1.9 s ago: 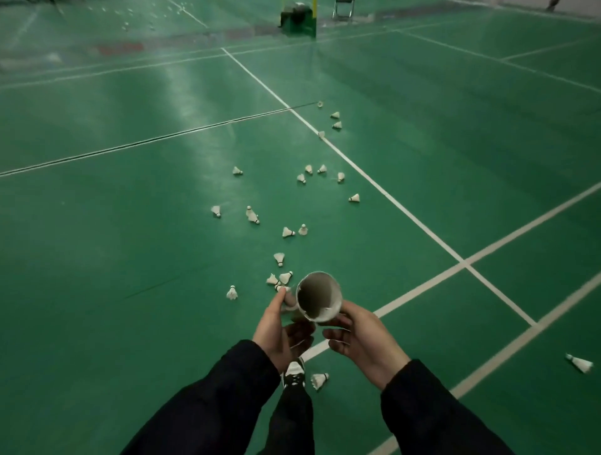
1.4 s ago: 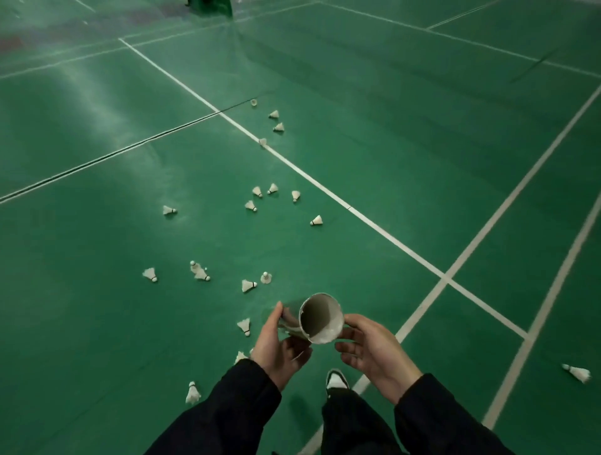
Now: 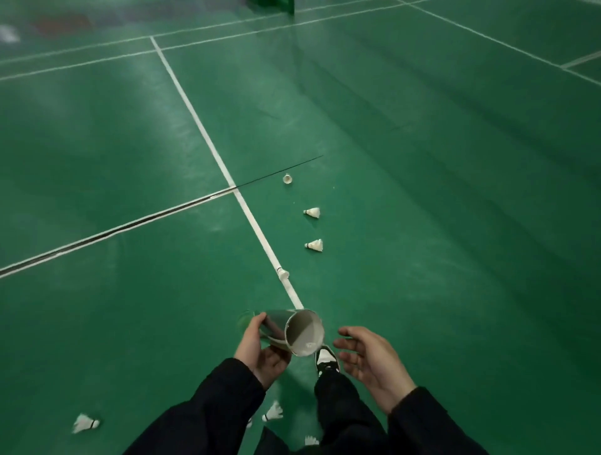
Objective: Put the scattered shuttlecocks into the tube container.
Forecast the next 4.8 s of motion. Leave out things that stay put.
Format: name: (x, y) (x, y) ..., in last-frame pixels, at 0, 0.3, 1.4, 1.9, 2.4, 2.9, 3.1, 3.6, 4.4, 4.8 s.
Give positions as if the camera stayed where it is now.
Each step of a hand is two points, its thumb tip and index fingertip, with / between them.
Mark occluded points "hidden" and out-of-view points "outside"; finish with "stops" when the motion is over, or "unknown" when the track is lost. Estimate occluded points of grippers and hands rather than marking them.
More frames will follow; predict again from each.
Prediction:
green and black shuttlecock tube: (280, 328) (263, 246) (235, 257) (254, 249) (259, 244) (270, 243) (268, 247) (265, 249) (265, 248) (268, 245)
white feather shuttlecock: (283, 273) (283, 273) (278, 236) (277, 232) hidden hidden hidden hidden hidden hidden
white feather shuttlecock: (315, 246) (315, 246) (315, 246) (315, 246) (315, 246) (311, 241) (310, 237) (296, 235) (295, 235) hidden
left hand: (272, 314)/(281, 331) (254, 236)/(268, 248) (235, 254)/(228, 261) (251, 246)/(251, 251) (259, 239)/(253, 248) (270, 238)/(261, 246) (269, 242)/(261, 251) (269, 244)/(257, 254) (270, 243)/(256, 255) (272, 241)/(259, 250)
right hand: (345, 331)/(336, 334) (307, 216)/(303, 223) (277, 235)/(274, 235) (278, 231)/(279, 224) (306, 229)/(308, 228) (312, 246)/(315, 249) (312, 241)/(313, 244) (297, 240)/(298, 242) (293, 244)/(295, 247) (290, 248)/(284, 242)

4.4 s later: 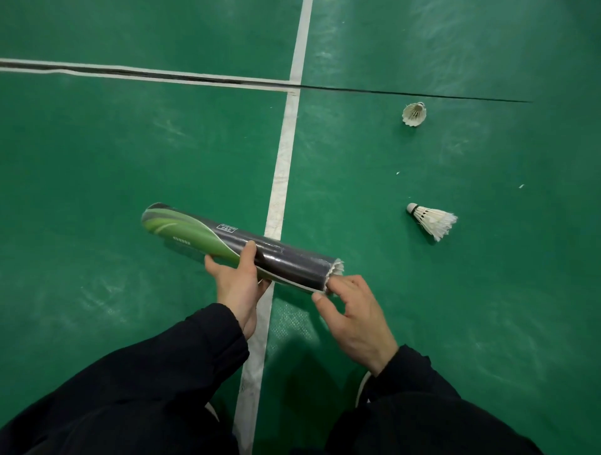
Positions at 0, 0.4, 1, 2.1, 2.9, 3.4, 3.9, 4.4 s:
green and black shuttlecock tube: (239, 249) (252, 243) (282, 209) (392, 152) (297, 90) (264, 86) (279, 103) (273, 110)
white feather shuttlecock: (433, 220) (433, 220) (433, 220) (527, 184) (367, 99) hidden hidden hidden
white feather shuttlecock: (414, 114) (414, 114) (414, 114) (414, 114) (414, 114) (414, 114) (414, 111) (346, 115)
left hand: (255, 244)/(211, 252) (265, 241)/(225, 244) (305, 212)/(262, 211) (404, 145)/(384, 148) (308, 83)/(309, 103) (276, 84)/(285, 97) (292, 105)/(297, 114) (277, 102)/(282, 116)
right hand: (317, 293)/(320, 303) (297, 299)/(295, 268) (409, 239)/(404, 242) (526, 198)/(522, 209) (355, 133)/(357, 98) (316, 108)/(310, 96) (416, 114)/(412, 106) (342, 103)/(342, 105)

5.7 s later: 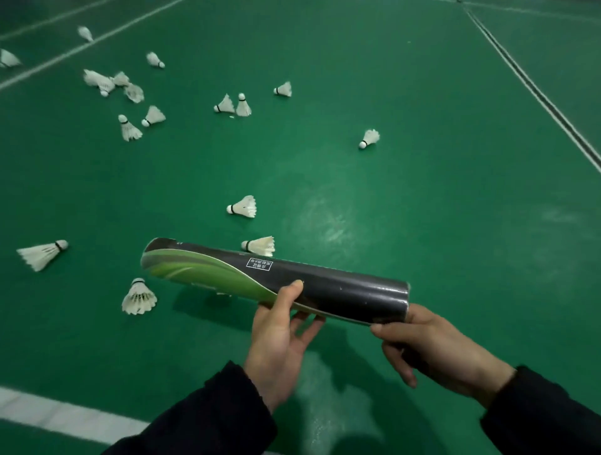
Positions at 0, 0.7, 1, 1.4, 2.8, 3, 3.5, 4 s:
green and black shuttlecock tube: (276, 283) outside (9, 392) (106, 319) (89, 335) outside (11, 417) (55, 375)
white feather shuttlecock: hidden (206, 280) (203, 263) (208, 263) hidden hidden hidden hidden
left hand: (302, 283)/(298, 280) (53, 363)/(61, 366) (39, 367)/(49, 370) (118, 307)/(128, 308) (107, 327)/(122, 320) (22, 376)/(36, 373) (32, 391)/(50, 387) (68, 359)/(81, 357)
right hand: (371, 332)/(350, 315) (208, 281)/(205, 279) (204, 255)/(197, 257) (219, 249)/(229, 239) (188, 313)/(163, 306) (157, 281)/(151, 276) (143, 300)/(131, 301) (158, 328)/(140, 333)

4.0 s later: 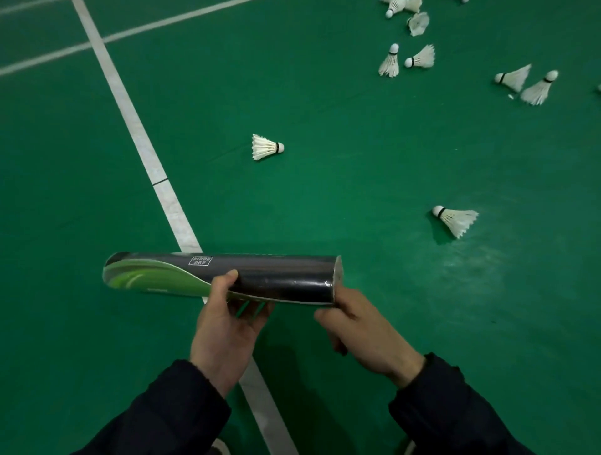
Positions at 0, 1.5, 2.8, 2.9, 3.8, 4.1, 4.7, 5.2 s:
green and black shuttlecock tube: (224, 277) (272, 277) (287, 279) (284, 273) (265, 283) (286, 268) (314, 218) (206, 186)
left hand: (237, 269)/(246, 277) (113, 246)/(158, 247) (164, 251)/(227, 249) (217, 250)/(241, 248) (202, 258)/(225, 261) (227, 241)/(244, 246) (263, 168)/(281, 180) (150, 159)/(176, 175)
right hand: (315, 313)/(299, 304) (368, 307)/(361, 291) (415, 276)/(383, 295) (411, 269)/(382, 290) (385, 332)/(353, 304) (413, 312)/(404, 280) (428, 296)/(403, 273) (292, 145)/(278, 158)

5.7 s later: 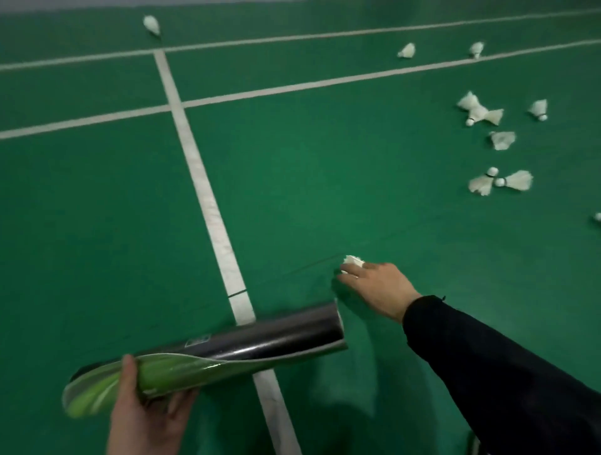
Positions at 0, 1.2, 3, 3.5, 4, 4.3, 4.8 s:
green and black shuttlecock tube: (207, 357) (421, 283) (571, 191) outside outside outside outside
left hand: (134, 348)/(164, 358) (383, 246)/(392, 255) unknown
right hand: (364, 280)/(342, 271) (590, 336)/(555, 310) outside outside outside outside outside

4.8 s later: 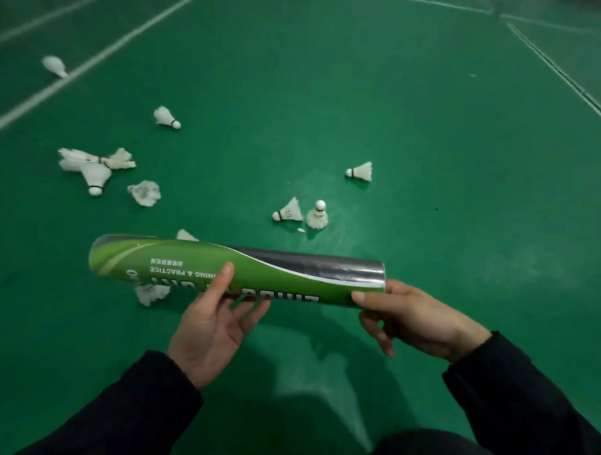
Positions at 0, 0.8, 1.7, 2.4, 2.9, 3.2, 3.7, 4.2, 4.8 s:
green and black shuttlecock tube: (239, 271) (140, 277) (170, 262) (167, 267) (171, 264) (163, 266) (159, 267) (168, 273) (169, 291)
white feather shuttlecock: (317, 216) (317, 216) (317, 216) (278, 227) (267, 216) (262, 222) hidden hidden hidden
left hand: (232, 265)/(248, 265) (139, 271)/(166, 268) (153, 258)/(172, 260) (144, 265)/(165, 265) (142, 262)/(165, 262) (138, 267)/(159, 267) (145, 271)/(161, 268) (26, 291)/(53, 298) (18, 303)/(45, 303)
right hand: (349, 298)/(333, 289) (259, 280)/(253, 275) (310, 214)/(327, 202) (286, 239)/(266, 201) (256, 244)/(268, 249) (251, 252)/(246, 253) (247, 222)/(255, 258) (255, 243)/(253, 255) (287, 226)/(281, 233)

